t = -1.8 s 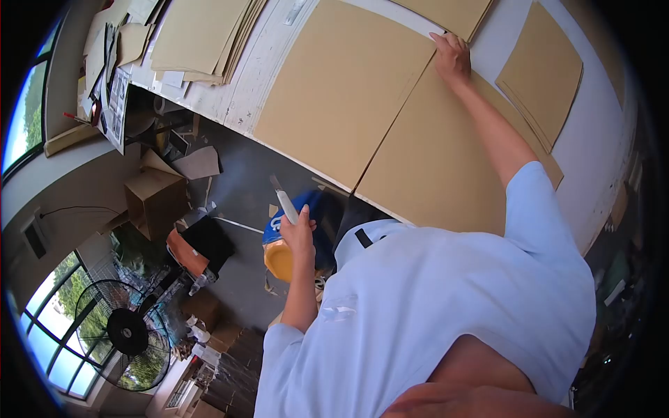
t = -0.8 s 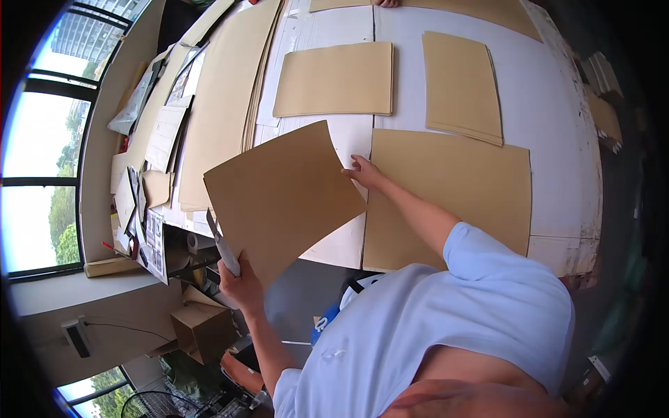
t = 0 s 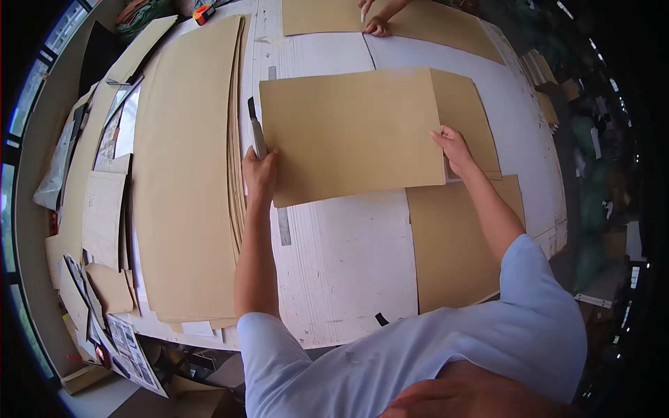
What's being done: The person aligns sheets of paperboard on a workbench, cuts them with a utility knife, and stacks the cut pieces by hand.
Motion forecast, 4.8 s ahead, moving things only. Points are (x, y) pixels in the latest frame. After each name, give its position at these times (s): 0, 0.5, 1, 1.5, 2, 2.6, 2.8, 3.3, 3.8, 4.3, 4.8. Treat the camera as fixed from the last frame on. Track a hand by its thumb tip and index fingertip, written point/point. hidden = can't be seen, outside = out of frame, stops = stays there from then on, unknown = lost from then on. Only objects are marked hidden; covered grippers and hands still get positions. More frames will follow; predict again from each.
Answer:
utility knife: (257, 134) (263, 122) (298, 229) (390, 324) (422, 335) (416, 325) (420, 313) (461, 315) (390, 325) (341, 324) (313, 317)
small tan paperboard piece: (353, 134) (340, 131) (343, 141) stops
tan paperboard sheet: (460, 240) (460, 240) (460, 240) (461, 245) (465, 242) (471, 245) (474, 246) (483, 246) (450, 256) (419, 250) (397, 247)
left hand: (276, 150)/(272, 152) (276, 135)/(271, 137) (317, 234)/(315, 240) (411, 324)/(402, 323) (432, 326)/(430, 319) (431, 317)/(428, 316) (435, 313)/(429, 315) (472, 319)/(465, 321) (410, 331)/(406, 330) (356, 335)/(355, 333) (323, 328)/(320, 327)
right hand: (432, 134)/(428, 135) (407, 127)/(408, 127) (460, 230)/(466, 222) (461, 260)/(461, 248) (461, 259)/(461, 246) (461, 257)/(462, 244) (478, 268)/(476, 261) (494, 284)/(485, 294) (480, 294)/(467, 301) (473, 289)/(465, 290) (465, 288)/(461, 289)

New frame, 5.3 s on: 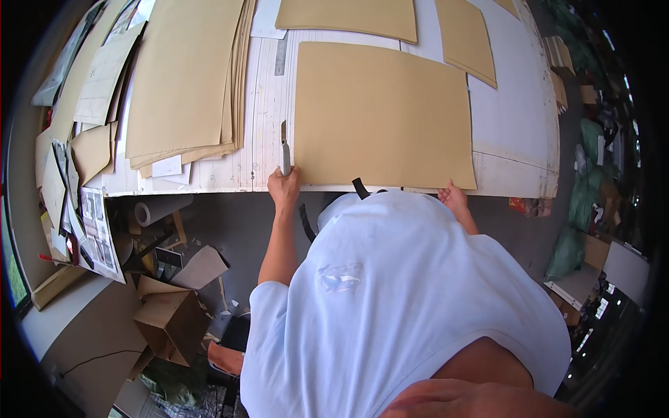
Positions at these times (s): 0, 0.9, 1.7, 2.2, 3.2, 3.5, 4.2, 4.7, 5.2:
utility knife: (285, 154) (341, 165) (340, 166) (339, 165) (335, 164) (334, 161) (410, 78) (412, 57) (407, 61)
tan paperboard sheet: (384, 115) (383, 115) (381, 117) (379, 118) (378, 117) (384, 115) (434, 124) stops
left hand: (294, 167)/(292, 170) (333, 177)/(330, 173) (336, 176)/(330, 176) (335, 175)/(329, 176) (333, 176)/(327, 173) (333, 174)/(327, 171) (417, 91)/(403, 77) (415, 69)/(410, 55) (410, 73)/(404, 56)
right hand: (448, 180)/(445, 181) (448, 179)/(445, 180) (445, 181)/(444, 182) (446, 181)/(444, 183) (445, 180)/(441, 184) (448, 175)/(448, 186) (413, 73)/(414, 71) (416, 74)/(414, 70) (410, 62)/(404, 56)

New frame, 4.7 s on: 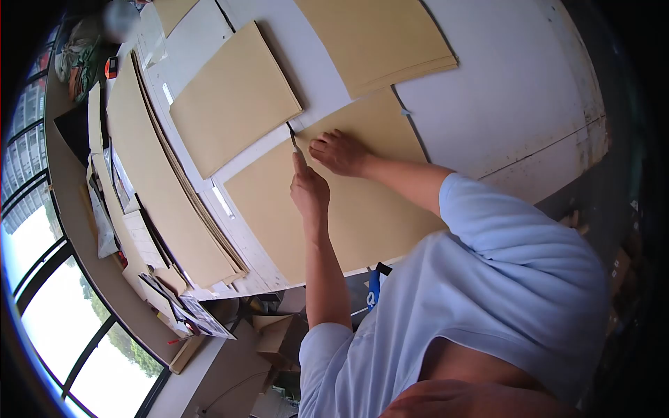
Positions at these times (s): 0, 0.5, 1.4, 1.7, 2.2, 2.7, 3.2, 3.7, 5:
utility knife: (298, 155) (300, 155) (327, 276) (334, 302) (314, 301) (217, 350) (176, 214) (175, 141) (337, 237)
tan paperboard sheet: (334, 193) (334, 193) (334, 193) (334, 193) (334, 193) (334, 193) (334, 193) (334, 193) (387, 197)
small tan paperboard piece: hidden hidden (298, 229) (298, 229) (295, 248) (232, 275) (224, 169) (224, 110) (229, 101)
left hand: (307, 172)/(295, 153) (310, 170)/(295, 150) (393, 313)/(382, 303) (344, 294)/(346, 296) (318, 291)/(316, 289) (231, 343)/(230, 345) (190, 216)/(189, 215) (188, 144)/(188, 145) (356, 241)/(352, 242)
right hand: (322, 157)/(318, 153) (309, 145)/(298, 144) (299, 144)/(296, 141) (290, 138)/(278, 139) (290, 181)/(291, 168) (287, 210)/(283, 184) (273, 130)/(273, 126) (341, 102)/(350, 93) (435, 214)/(435, 207)

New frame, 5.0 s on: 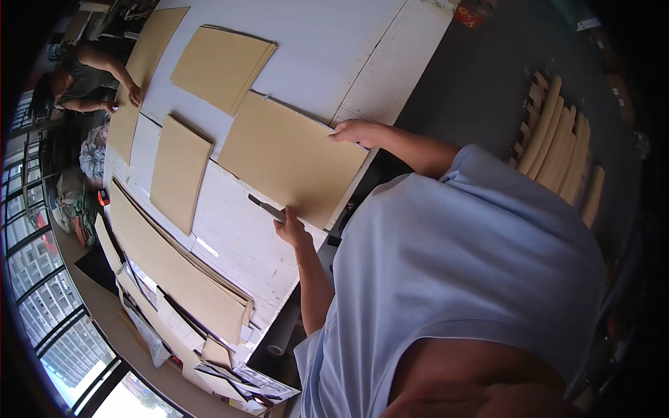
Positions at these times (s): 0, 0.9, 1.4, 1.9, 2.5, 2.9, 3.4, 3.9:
utility knife: (271, 210) (276, 239) (271, 218) (298, 225) (275, 265) (246, 325) (227, 324) (237, 317)
tan paperboard sheet: (293, 159) (330, 144) (214, 37) (216, 68) stops
long tan paperboard sheets: (172, 266) (172, 266) (172, 266) (172, 266) (172, 266) (172, 266) (195, 286) (200, 282)
left hand: (288, 206)/(289, 210) (291, 236)/(291, 236) (287, 215)/(288, 218) (313, 219)/(314, 225) (286, 258)/(290, 262) (247, 314)/(249, 313) (228, 318)/(230, 318) (238, 310)/(238, 309)
right hand: (330, 141)/(336, 140) (393, 137)/(383, 126) (248, 41)/(245, 41) (245, 72)/(247, 73) (269, 150)/(279, 156) (246, 249)/(255, 247) (222, 298)/(231, 292) (221, 297)/(227, 293)

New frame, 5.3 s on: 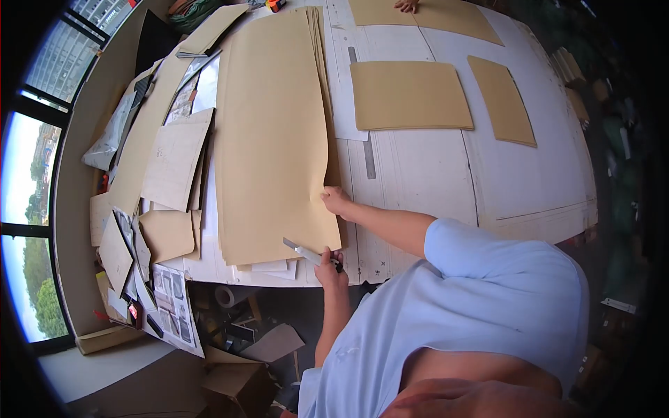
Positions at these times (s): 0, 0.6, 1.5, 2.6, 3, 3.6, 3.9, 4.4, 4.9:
utility knife: (307, 253) (286, 235) (305, 216) (299, 209) (303, 207) (285, 209) (309, 219) (267, 253) (266, 243)
long tan paperboard sheets: (272, 136) (265, 159) (270, 165) (267, 163) (267, 161) (265, 154) (267, 161) (271, 167) (270, 167)
left hand: (326, 248)/(324, 249) (305, 228)/(304, 230) (320, 228)/(312, 229) (313, 227)/(310, 227) (313, 229)/(310, 228) (299, 221)/(295, 224) (321, 229)/(316, 229) (285, 245)/(285, 248) (286, 234)/(280, 240)
right hand: (321, 194)/(324, 195) (330, 196)/(329, 201) (319, 211)/(321, 214) (311, 218)/(315, 213) (313, 221)/(315, 215) (321, 200)/(331, 198) (315, 207)/(315, 206) (318, 207)/(315, 205) (310, 206)/(311, 200)

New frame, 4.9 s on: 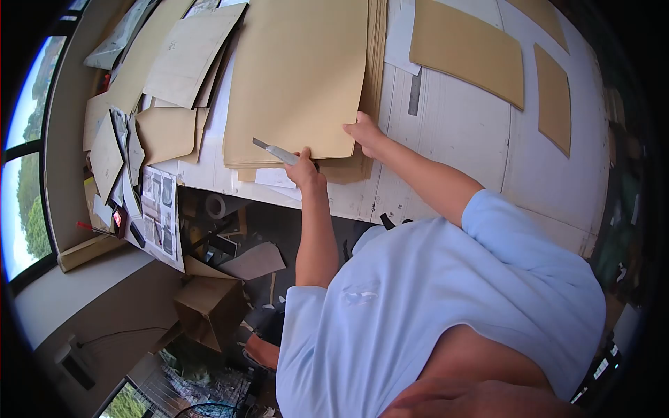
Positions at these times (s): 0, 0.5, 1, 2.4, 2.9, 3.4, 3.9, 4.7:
utility knife: (280, 154) (252, 208) (239, 264) (401, 179) (377, 167) stops
long tan paperboard sheets: (298, 73) (310, 57) (294, 73) (523, 211) (525, 203) (532, 210) stops
left hand: (305, 148)/(297, 153) (285, 204)/(276, 209) (266, 267)/(258, 267) (403, 201)/(399, 188) (381, 185)/(375, 179) (382, 178)/(375, 170) (378, 170)/(370, 161) (378, 166)/(370, 157)
right hand: (342, 123)/(342, 118) (348, 93)/(344, 91) (340, 32)/(340, 30) (529, 245)/(526, 245) (536, 245)/(532, 250) (538, 256)/(541, 256) stops

